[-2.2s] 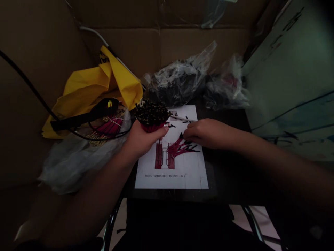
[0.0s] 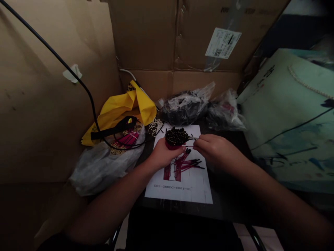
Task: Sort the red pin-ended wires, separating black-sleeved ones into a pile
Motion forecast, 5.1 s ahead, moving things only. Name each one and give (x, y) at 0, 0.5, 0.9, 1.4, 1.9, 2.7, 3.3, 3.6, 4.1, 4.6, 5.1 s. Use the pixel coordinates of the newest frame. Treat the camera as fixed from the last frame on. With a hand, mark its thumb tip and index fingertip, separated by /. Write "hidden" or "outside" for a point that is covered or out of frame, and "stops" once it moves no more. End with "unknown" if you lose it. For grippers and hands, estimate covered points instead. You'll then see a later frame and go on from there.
large bundle of red black-sleeved wires: (176, 139) (168, 133) (170, 131) (155, 126) (166, 132) (176, 144) (174, 141) (173, 139) (170, 137) (174, 142) (173, 142)
small bunch of red black-sleeved wires: (187, 162) (187, 162) (187, 162) (186, 161) (184, 161) (183, 163) (185, 163) (186, 164) (186, 159) (186, 160) (183, 154)
single red pin-ended wire: (190, 145) (192, 156) (194, 164) hidden hidden hidden hidden hidden hidden hidden hidden
left hand: (186, 148)/(183, 144) (181, 139)/(176, 142) (181, 139)/(177, 139) (170, 130)/(166, 132) (179, 138)/(173, 142) (188, 152)/(186, 149) (187, 149)/(178, 154) (186, 147)/(178, 152) (183, 144)/(177, 148) (184, 149)/(183, 149) (182, 147)/(186, 147)
right hand: (196, 148)/(199, 150) (207, 139)/(208, 140) (202, 162)/(203, 164) (193, 163)/(188, 156) (190, 159)/(188, 156) (192, 161)/(192, 161) (193, 162)/(191, 159) (194, 162)/(193, 161) (195, 157)/(195, 158) (191, 156)/(192, 156) (188, 147)/(189, 146)

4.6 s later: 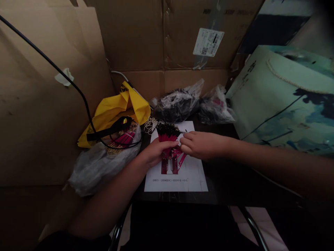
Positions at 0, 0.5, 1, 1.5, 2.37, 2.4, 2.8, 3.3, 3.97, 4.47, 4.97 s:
large bundle of red black-sleeved wires: (168, 137) (167, 137) (167, 137) (167, 137) (170, 140) (170, 140) (171, 139) (168, 136) (170, 138) (173, 140) (176, 142)
small bunch of red black-sleeved wires: (181, 155) (178, 149) (179, 147) (178, 142) (185, 145) (186, 144) (186, 142) (183, 138) (184, 139) (187, 145) (188, 147)
left hand: (178, 143)/(177, 143) (176, 141)/(180, 141) (176, 142)/(180, 142) (177, 145)/(178, 145) (182, 154)/(182, 156) (182, 154)/(182, 155) (183, 152)/(182, 152) (181, 147)/(179, 148) (184, 148)/(181, 147) (185, 153)/(182, 153) (187, 155)/(186, 157)
right hand: (185, 150)/(186, 149) (182, 141)/(183, 141) (183, 139)/(184, 138) (181, 139)/(182, 137) (197, 133)/(187, 126) (198, 133)/(188, 126) (194, 135)/(183, 129) (195, 140)/(195, 143) (185, 144)/(186, 147) (189, 138)/(188, 129) (193, 135)/(184, 135)

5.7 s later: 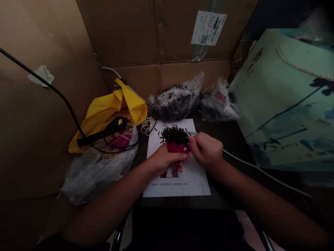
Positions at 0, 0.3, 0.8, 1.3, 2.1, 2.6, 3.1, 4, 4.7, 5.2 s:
large bundle of red black-sleeved wires: (176, 142) (177, 146) (176, 150) (175, 150) (170, 144) (170, 143) (166, 141) (163, 138) (158, 137) (164, 139)
white rubber band: hidden hidden hidden hidden (186, 121) (197, 119) (196, 116) (184, 143) (188, 134) (184, 162)
left hand: (189, 156)/(188, 158) (190, 163)/(183, 163) (191, 168)/(185, 164) (188, 169)/(178, 169) (183, 158)/(184, 162) (182, 156)/(175, 164) (179, 150)/(173, 159) (175, 143)/(173, 154) (173, 140)/(171, 149) unknown
right hand: (191, 140)/(192, 148) (188, 145)/(188, 145) (174, 130)/(155, 134) (149, 130)/(151, 131) (187, 123)/(193, 133) (201, 124)/(194, 130) (175, 159)/(187, 133) (170, 166)/(179, 158) (187, 148)/(181, 132) (178, 166)/(170, 142)

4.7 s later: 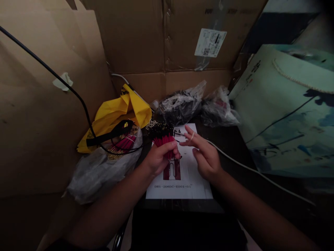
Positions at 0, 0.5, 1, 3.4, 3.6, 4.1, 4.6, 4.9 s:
large bundle of red black-sleeved wires: (164, 139) (170, 141) (177, 147) (197, 143) (195, 141) (195, 142) (204, 140) (211, 137)
white rubber band: (192, 137) (189, 163) (191, 169) hidden hidden (199, 159) (205, 154) (207, 149)
right hand: (192, 150)/(186, 134) (183, 166)/(175, 144) (180, 173)/(178, 153) (185, 156)/(184, 149) (185, 156)/(184, 148) (187, 158)/(184, 149) (191, 147)/(193, 149) (198, 141)/(197, 142)

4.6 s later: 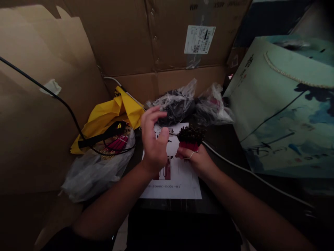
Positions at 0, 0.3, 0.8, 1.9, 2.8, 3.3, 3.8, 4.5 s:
large bundle of red black-sleeved wires: (190, 141) (197, 138) (193, 139) (175, 153) (164, 146) (164, 144) (164, 150) (165, 156)
white rubber band: (192, 155) (192, 150) (183, 154) (187, 159) (173, 147) (174, 143) (186, 155) (171, 181)
left hand: (169, 130)/(170, 119) (187, 156)/(187, 151) (175, 159)/(165, 166) unknown
right hand: (177, 148)/(180, 150) (184, 142)/(183, 143) (180, 146)/(180, 149) (165, 175)/(168, 189) (179, 152)/(175, 148) (178, 149)/(175, 148) (195, 160)/(194, 171) (162, 197)/(178, 192)

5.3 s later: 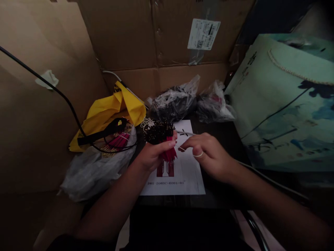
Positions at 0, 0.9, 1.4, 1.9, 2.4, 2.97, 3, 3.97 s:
large bundle of red black-sleeved wires: (164, 141) (163, 140) (168, 142) (172, 144) (174, 148) (176, 147) (176, 147) (185, 139)
white rubber band: (190, 151) (177, 157) (173, 153) (174, 150) (182, 155) (181, 149) (181, 149) hidden
left hand: (176, 142)/(176, 137) (162, 126)/(169, 132) (160, 128)/(178, 128) (164, 131)/(181, 131) (174, 141)/(186, 135) (173, 136)/(189, 134) (173, 136)/(188, 134) unknown
right hand: (193, 152)/(177, 153) (174, 175)/(179, 138) (166, 173)/(181, 131) (166, 165)/(185, 126) (177, 167)/(191, 130) (180, 173)/(183, 135) (180, 172)/(183, 135) (185, 157)/(196, 119)

